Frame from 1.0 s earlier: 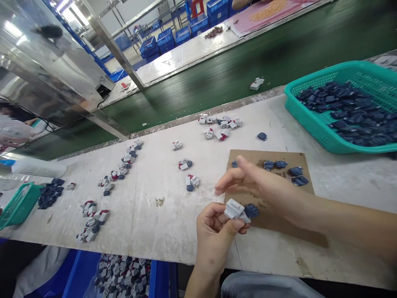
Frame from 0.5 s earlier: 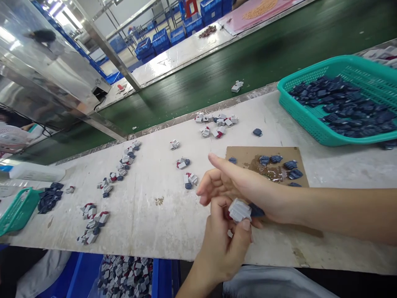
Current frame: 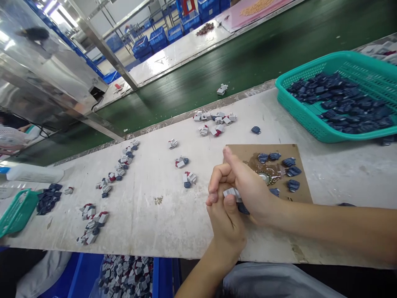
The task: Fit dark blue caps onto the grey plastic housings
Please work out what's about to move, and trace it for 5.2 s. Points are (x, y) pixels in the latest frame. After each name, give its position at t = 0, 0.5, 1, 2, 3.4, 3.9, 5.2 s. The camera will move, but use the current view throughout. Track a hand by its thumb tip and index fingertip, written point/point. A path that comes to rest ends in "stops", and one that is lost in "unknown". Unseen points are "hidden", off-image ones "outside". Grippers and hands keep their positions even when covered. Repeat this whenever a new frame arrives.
grey plastic housing: (231, 195) (234, 191) (198, 195) (142, 198) stops
dark blue cap: (243, 208) (242, 204) (206, 198) (146, 192) stops
grey plastic housing: (222, 89) (222, 89) (222, 89) (222, 89) (156, 112) (235, 175) (230, 193)
grey housing with blue cap: (189, 179) (189, 179) (189, 179) (217, 192) (183, 177) stops
left hand: (227, 193)/(240, 182) (222, 179)/(233, 188) (198, 191)/(202, 193) (207, 183)/(211, 190) (172, 112)/(164, 117) (230, 173)/(223, 168) (243, 198)/(233, 200)
right hand: (218, 138)/(215, 194) (217, 138)/(215, 184) (227, 135)/(225, 161) (199, 140)/(193, 162) (355, 117)/(345, 122) (368, 109)/(341, 121) (263, 176)/(274, 183)

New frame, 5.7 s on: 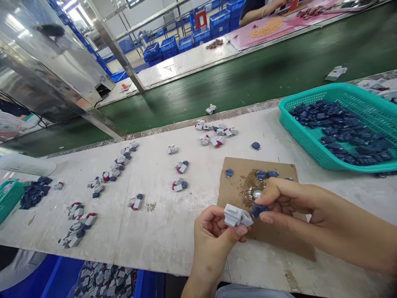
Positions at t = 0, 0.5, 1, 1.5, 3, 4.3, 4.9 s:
grey plastic housing: (237, 216) (241, 218) (244, 226) (238, 220) (223, 138) hidden (172, 191)
dark blue cap: (259, 210) (256, 215) (260, 223) (253, 216) (230, 153) hidden (178, 194)
grey plastic housing: (211, 108) (211, 108) (211, 108) (211, 108) (153, 116) hidden (147, 156)
left hand: (251, 222)/(234, 221) (257, 225)/(240, 225) (261, 242)/(242, 231) (252, 229)/(234, 227) (160, 116)/(158, 115) (166, 164)/(168, 166) (154, 155)/(142, 144)
right hand: (256, 213)/(264, 217) (250, 216)/(260, 224) (252, 225)/(266, 236) (228, 163)/(216, 203) (262, 90)/(224, 138) (176, 161)/(184, 178) (333, 108)/(317, 120)

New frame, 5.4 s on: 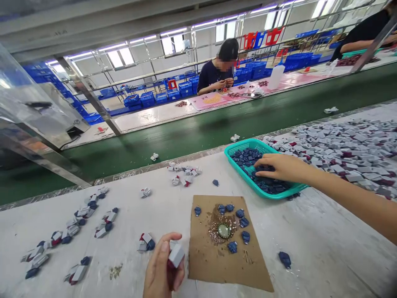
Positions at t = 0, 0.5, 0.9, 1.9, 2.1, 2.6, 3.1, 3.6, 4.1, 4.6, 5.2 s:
grey plastic housing: (176, 253) (174, 267) (185, 253) (159, 244) (162, 246) (171, 248) (177, 263) (193, 271) (185, 259) (180, 251) (161, 249)
dark blue cap: hidden hidden hidden hidden hidden (206, 245) (197, 261) (208, 265) (189, 251) (177, 242) hidden
left hand: (171, 232)/(180, 235) (192, 245)/(186, 255) (197, 253)/(190, 233) (169, 243)/(161, 242) (169, 245)/(169, 241) (179, 254)/(180, 263) (192, 266)/(173, 252) (206, 272)/(193, 260) (178, 252)/(176, 259) (182, 260)/(179, 239) (154, 261)/(162, 239)
right hand: (256, 173)/(254, 171) (248, 161)/(259, 166) (250, 164)/(251, 164) unknown

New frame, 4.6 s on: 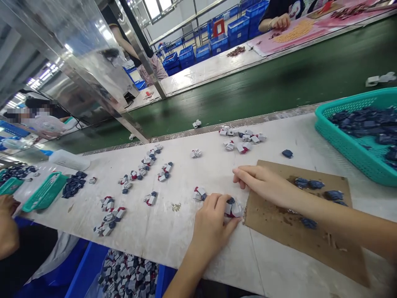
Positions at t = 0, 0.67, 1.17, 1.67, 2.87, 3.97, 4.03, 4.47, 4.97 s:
grey plastic housing: (234, 209) (218, 202) (217, 191) (217, 180) stops
dark blue cap: (230, 201) hidden hidden (210, 180) stops
grey plastic housing: (197, 123) (197, 123) (195, 135) (194, 146) (261, 223) (319, 244) (343, 258) (324, 240) (304, 241)
dark blue cap: hidden hidden hidden hidden hidden (340, 219) (338, 218) (361, 214) (328, 240)
left hand: (233, 217)/(232, 199) (208, 210)/(216, 195) (185, 119)/(182, 118) (186, 148)/(184, 147) (273, 220)/(257, 215) (299, 249)/(297, 242) (311, 257)/(307, 244) (317, 236)/(309, 235) (320, 256)/(285, 240)

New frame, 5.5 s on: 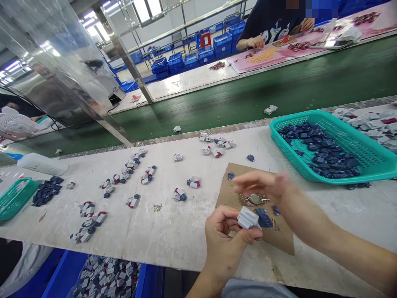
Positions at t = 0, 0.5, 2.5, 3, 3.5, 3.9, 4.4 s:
grey plastic housing: (248, 219) (221, 180) hidden (179, 186) stops
dark blue cap: (264, 220) hidden hidden (183, 192) stops
grey plastic housing: (177, 129) (177, 129) (180, 187) (204, 196) (205, 198) (215, 204) (218, 207)
dark blue cap: hidden hidden hidden hidden (288, 178) (261, 196) (254, 197)
left hand: (267, 228)/(249, 224) (162, 139)/(162, 142) (179, 183)/(170, 180) (202, 194)/(200, 188) (206, 198)/(204, 196) (220, 207)/(220, 207) (227, 212)/(227, 208)
right hand: (265, 183)/(233, 204) (221, 145)/(217, 185) (293, 152)/(294, 150) (289, 149)/(285, 151) (277, 190)/(274, 188) (258, 197)/(258, 196) (253, 201)/(256, 204)

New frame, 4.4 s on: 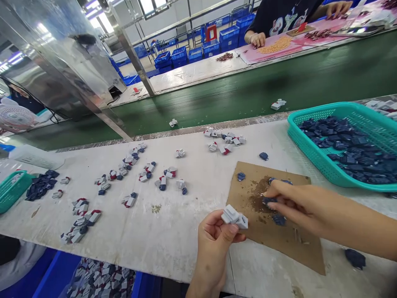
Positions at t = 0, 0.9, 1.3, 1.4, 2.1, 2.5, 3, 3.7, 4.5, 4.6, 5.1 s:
grey plastic housing: (234, 217) (246, 230) (205, 169) (197, 158) (209, 161) (210, 169) (200, 173) (202, 177) (191, 174) (189, 171) (159, 164)
dark blue cap: (269, 200) (265, 233) (213, 172) (213, 169) (214, 159) (216, 169) (214, 171) (212, 175) (200, 169) (197, 165) (164, 155)
grey plastic housing: (173, 123) (173, 123) (173, 123) (173, 123) (184, 150) (192, 168) (185, 172) (187, 177) hidden hidden hidden
grey plastic housing: (279, 104) (279, 104) (279, 104) (279, 104) (279, 104) (279, 104) (279, 104) (279, 104) (279, 104) (279, 104) (148, 127)
left hand: (239, 220)/(237, 213) (265, 235)/(243, 227) (147, 144)/(152, 148) (146, 129)/(143, 127) (152, 129)/(159, 129) (209, 168)/(210, 167) (212, 172)/(207, 170) (215, 177)/(210, 175) (208, 172)/(207, 167) (201, 166)/(199, 164) (163, 149)/(169, 152)
right hand: (268, 206)/(271, 210) (246, 171)/(233, 230) (203, 133)/(201, 175) (194, 129)/(197, 165) (209, 126)/(206, 148) (217, 139)/(209, 147) (208, 134)/(199, 156) (238, 133)/(212, 146) (203, 128)/(191, 146) (211, 122)/(194, 138) (150, 128)/(151, 125)

